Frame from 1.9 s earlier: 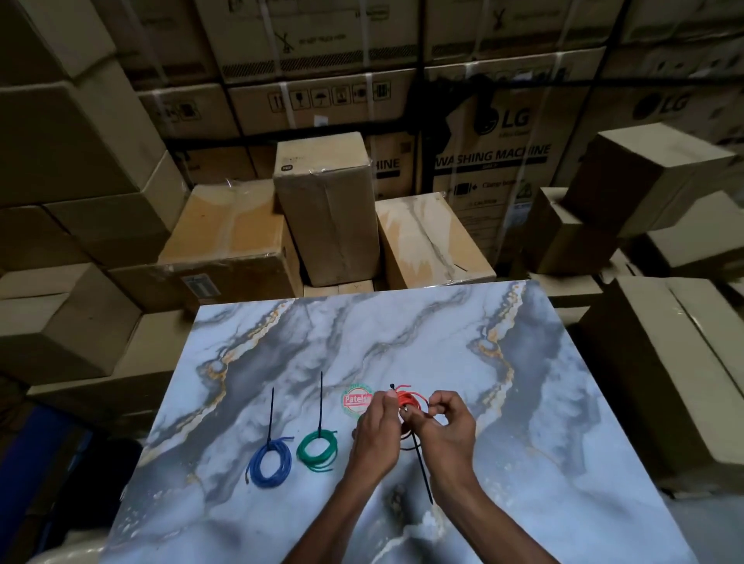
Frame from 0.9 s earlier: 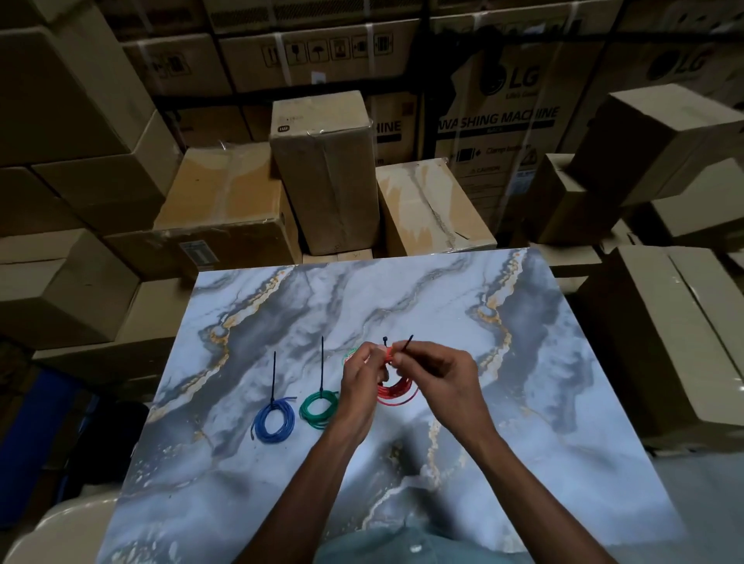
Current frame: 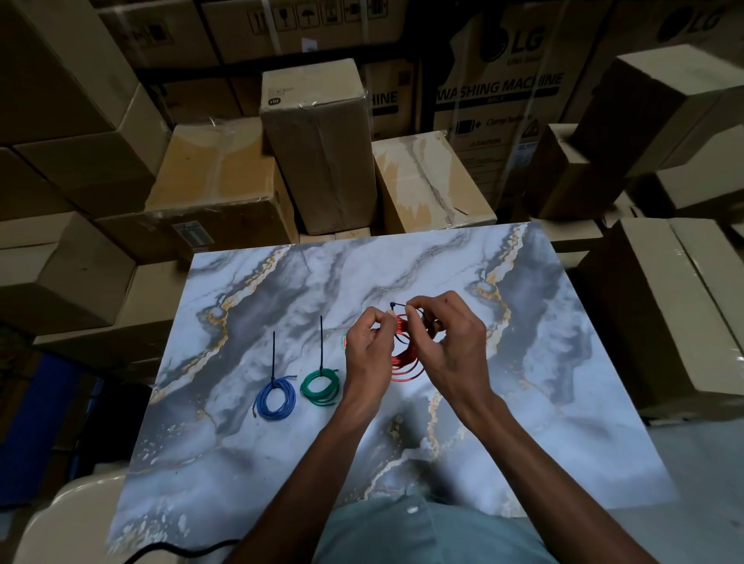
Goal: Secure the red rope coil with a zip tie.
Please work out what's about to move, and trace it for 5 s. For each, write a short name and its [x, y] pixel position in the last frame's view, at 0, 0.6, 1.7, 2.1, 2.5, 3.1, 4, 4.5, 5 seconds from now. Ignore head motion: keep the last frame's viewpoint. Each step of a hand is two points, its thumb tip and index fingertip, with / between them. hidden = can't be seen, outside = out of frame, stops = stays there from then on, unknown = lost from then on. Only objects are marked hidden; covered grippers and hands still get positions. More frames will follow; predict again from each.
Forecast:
left hand: [393, 315]/[398, 332] [395, 318]/[399, 332] [397, 321]/[402, 334] [399, 320]/[404, 332] [399, 320]/[404, 331] [403, 320]/[406, 332] [404, 326]/[403, 336] [401, 321]/[402, 329] [404, 327]/[407, 329]

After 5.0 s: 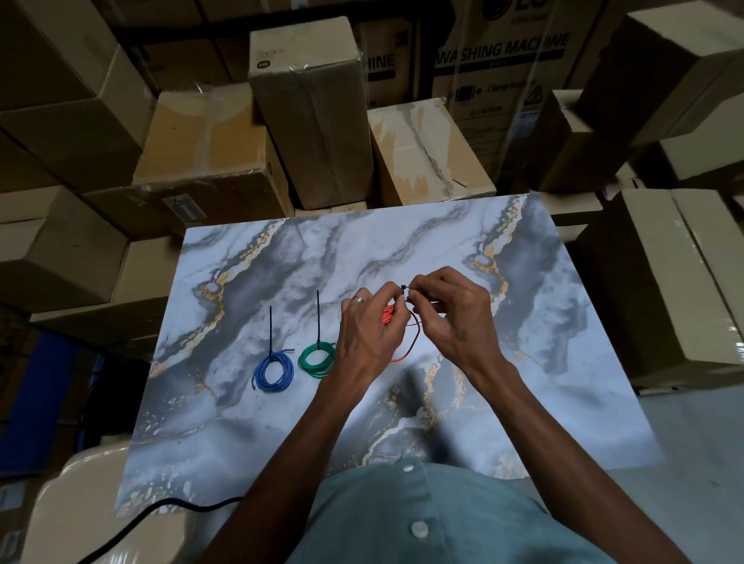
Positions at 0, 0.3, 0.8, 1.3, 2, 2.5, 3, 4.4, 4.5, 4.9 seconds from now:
red rope coil: [395, 326] [391, 320] [392, 323] [388, 324] [392, 339] [393, 343] [393, 339] [380, 335] stops
black zip tie: [406, 288] [405, 288] [407, 290] [402, 291] [406, 306] [413, 288] [402, 288] [399, 270] [409, 270] [415, 276]
left hand: [400, 298]/[403, 300] [398, 292]/[402, 287] [399, 293]/[407, 289] [390, 294]/[398, 290] [394, 308]/[407, 309] [387, 308]/[403, 310] [384, 304]/[401, 306] [368, 296]/[379, 309] [370, 293]/[379, 314] [377, 301]/[374, 315]
right hand: [420, 291]/[414, 286] [418, 291]/[414, 287] [418, 291]/[413, 294] [414, 293]/[408, 292] [407, 294]/[403, 302] [434, 265]/[433, 265] [402, 283]/[409, 269] [383, 302]/[381, 302] [390, 299]/[387, 301] [394, 297]/[392, 304]

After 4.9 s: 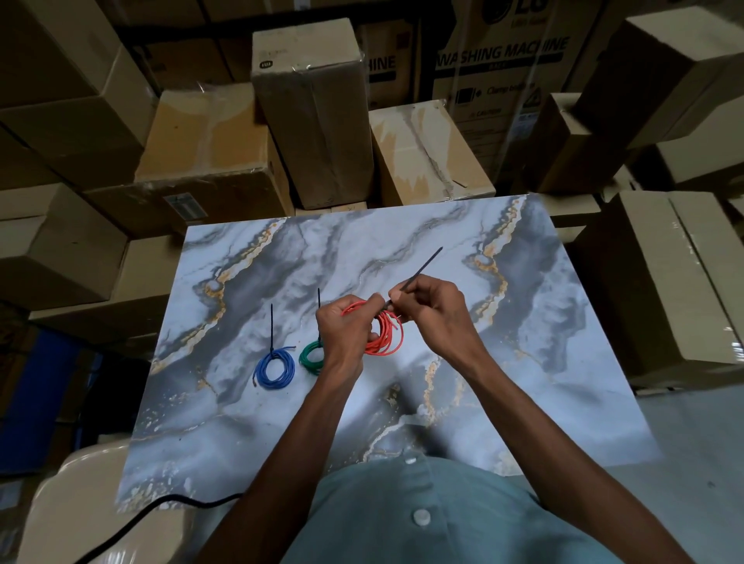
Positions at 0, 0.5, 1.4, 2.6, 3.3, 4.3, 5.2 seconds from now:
red rope coil: [379, 330] [369, 340] [385, 322] [382, 315] [378, 334] [394, 324] [381, 347]
black zip tie: [417, 273] [398, 288] [378, 268] [386, 271] [373, 294] [389, 281] [363, 309]
left hand: [379, 298]/[376, 312] [368, 308]/[364, 318] [364, 307]/[380, 304] [360, 305]/[373, 303] [366, 326]/[369, 317] [384, 331]/[388, 332] [358, 365]/[361, 370]
right hand: [396, 294]/[395, 301] [381, 307]/[377, 313] [415, 291]/[388, 308] [368, 334]/[400, 321] [394, 331]/[397, 325] [408, 331]/[401, 331] [394, 335]/[400, 336]

